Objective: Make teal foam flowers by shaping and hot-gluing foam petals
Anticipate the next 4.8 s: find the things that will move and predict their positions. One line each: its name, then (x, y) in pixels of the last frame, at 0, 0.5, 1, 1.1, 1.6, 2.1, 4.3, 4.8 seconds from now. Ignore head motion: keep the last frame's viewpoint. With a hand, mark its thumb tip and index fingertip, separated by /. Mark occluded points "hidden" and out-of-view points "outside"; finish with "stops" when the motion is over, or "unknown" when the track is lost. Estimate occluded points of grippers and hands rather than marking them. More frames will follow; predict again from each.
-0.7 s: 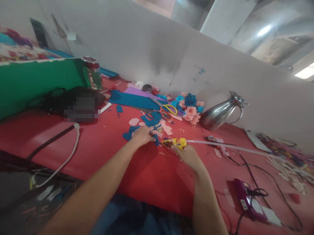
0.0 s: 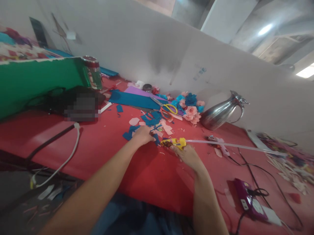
yellow hot glue gun: (179, 143) (177, 143) (178, 143) (179, 143) (186, 139) (187, 137) (186, 138) (179, 142)
left hand: (154, 140)/(152, 138) (154, 140)/(152, 138) (154, 140)/(153, 138) (154, 140)/(152, 138) (154, 140)/(151, 138) (163, 130)/(160, 130) unknown
right hand: (171, 146)/(173, 153) (171, 146)/(172, 152) (171, 146)/(172, 150) (172, 145)/(173, 151) (179, 139)/(181, 152) (183, 134)/(179, 143) (179, 137)/(178, 148) (172, 142)/(177, 156)

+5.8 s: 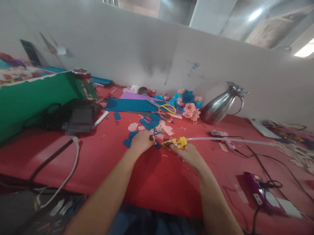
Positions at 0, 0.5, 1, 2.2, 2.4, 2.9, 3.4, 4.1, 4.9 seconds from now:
yellow hot glue gun: (179, 143) (178, 143) (177, 143) (177, 143) (178, 144) (191, 137) (185, 141) (200, 142) (198, 146)
right hand: (171, 145)/(177, 156) (171, 146)/(175, 152) (170, 147)/(173, 152) (171, 147)/(171, 148) (171, 147)/(171, 147) (182, 143)/(183, 144) (196, 146)/(191, 142) (193, 147)/(195, 147) (196, 157)/(192, 153)

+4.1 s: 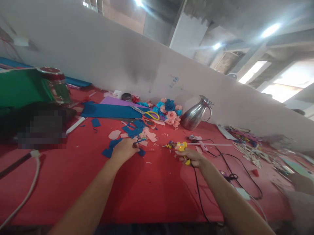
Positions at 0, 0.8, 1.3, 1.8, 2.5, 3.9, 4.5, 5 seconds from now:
yellow hot glue gun: (181, 148) (180, 151) (185, 144) (183, 149) (183, 142) (173, 142) (174, 144) (174, 144)
thin rolled teal foam flower core: (138, 142) (138, 142) (138, 142) (138, 142) (138, 142) (160, 146) (159, 148) (159, 149)
left hand: (137, 149)/(136, 150) (137, 150)/(136, 150) (137, 150)/(136, 150) (137, 150)/(136, 150) (136, 150)/(135, 150) (176, 151)/(172, 153) (175, 153)/(171, 154) (172, 155)/(170, 153)
right hand: (175, 153)/(176, 152) (177, 162)/(174, 159) (179, 152)/(180, 152) (176, 156)/(177, 155) (180, 144)/(176, 147) (179, 138)/(165, 142) (196, 153)/(195, 151) (197, 155)/(196, 155)

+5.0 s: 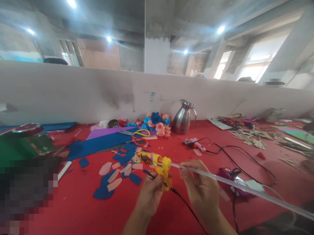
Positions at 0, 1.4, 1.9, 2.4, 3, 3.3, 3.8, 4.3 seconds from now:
yellow hot glue gun: (160, 164) (161, 161) (167, 163) (157, 175) (155, 175) (156, 174) (156, 173) (157, 172)
thin rolled teal foam flower core: (148, 174) (147, 174) (125, 168) (132, 172) stops
left hand: (162, 176)/(162, 173) (162, 172)/(161, 177) (129, 172)/(130, 172) (134, 180)/(134, 178) stops
right hand: (182, 169)/(181, 170) (159, 167)/(158, 165) (165, 169)/(165, 172) (159, 180)/(158, 180) (156, 180)/(156, 180) (157, 179)/(158, 181) (158, 178)/(160, 180) (158, 176)/(162, 180)

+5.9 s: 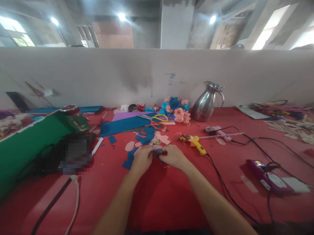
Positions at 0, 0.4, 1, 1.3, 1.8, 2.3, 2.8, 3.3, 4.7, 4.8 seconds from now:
teal foam petal: (158, 152) (166, 142) (168, 140) (168, 141) (166, 142) (164, 143) (164, 143) (163, 144) (162, 143) (161, 142)
thin rolled teal foam flower core: (153, 152) (151, 143) (155, 145) (160, 144) (159, 148) (158, 148) (158, 149) hidden hidden hidden
left hand: (153, 153)/(160, 150) (153, 145)/(152, 142) (158, 148)/(154, 150) (160, 151)/(155, 152) (162, 151)/(158, 147) (162, 150)/(159, 147) (162, 150)/(159, 150) (162, 152)/(159, 151) (159, 151)/(159, 153) (158, 150)/(158, 152)
right hand: (161, 156)/(159, 158) (167, 140)/(165, 143) (169, 140)/(168, 142) (168, 140)/(167, 142) (167, 142)/(166, 143) (166, 141)/(165, 143) (166, 143)/(165, 144) (162, 145)/(162, 145) stops

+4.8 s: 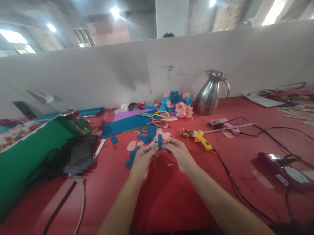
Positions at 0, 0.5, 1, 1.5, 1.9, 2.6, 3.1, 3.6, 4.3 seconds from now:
teal foam petal: (160, 140) (161, 141) (161, 142) (161, 141) (153, 141) (150, 143) (151, 142) (152, 145) (158, 143)
left hand: (159, 149)/(159, 151) (158, 148)/(159, 153) (159, 148)/(160, 153) (161, 150)/(160, 149) (156, 147)/(153, 148) (157, 149)/(152, 150) (157, 148)/(157, 150) (158, 151)/(154, 154) (159, 151)/(159, 151)
right hand: (163, 145)/(163, 146) (162, 147)/(163, 150) (161, 147)/(162, 149) (161, 148)/(161, 150) (156, 155)/(155, 153) (155, 157)/(153, 160) (155, 156)/(153, 159) (155, 158)/(151, 159) (160, 148)/(158, 146)

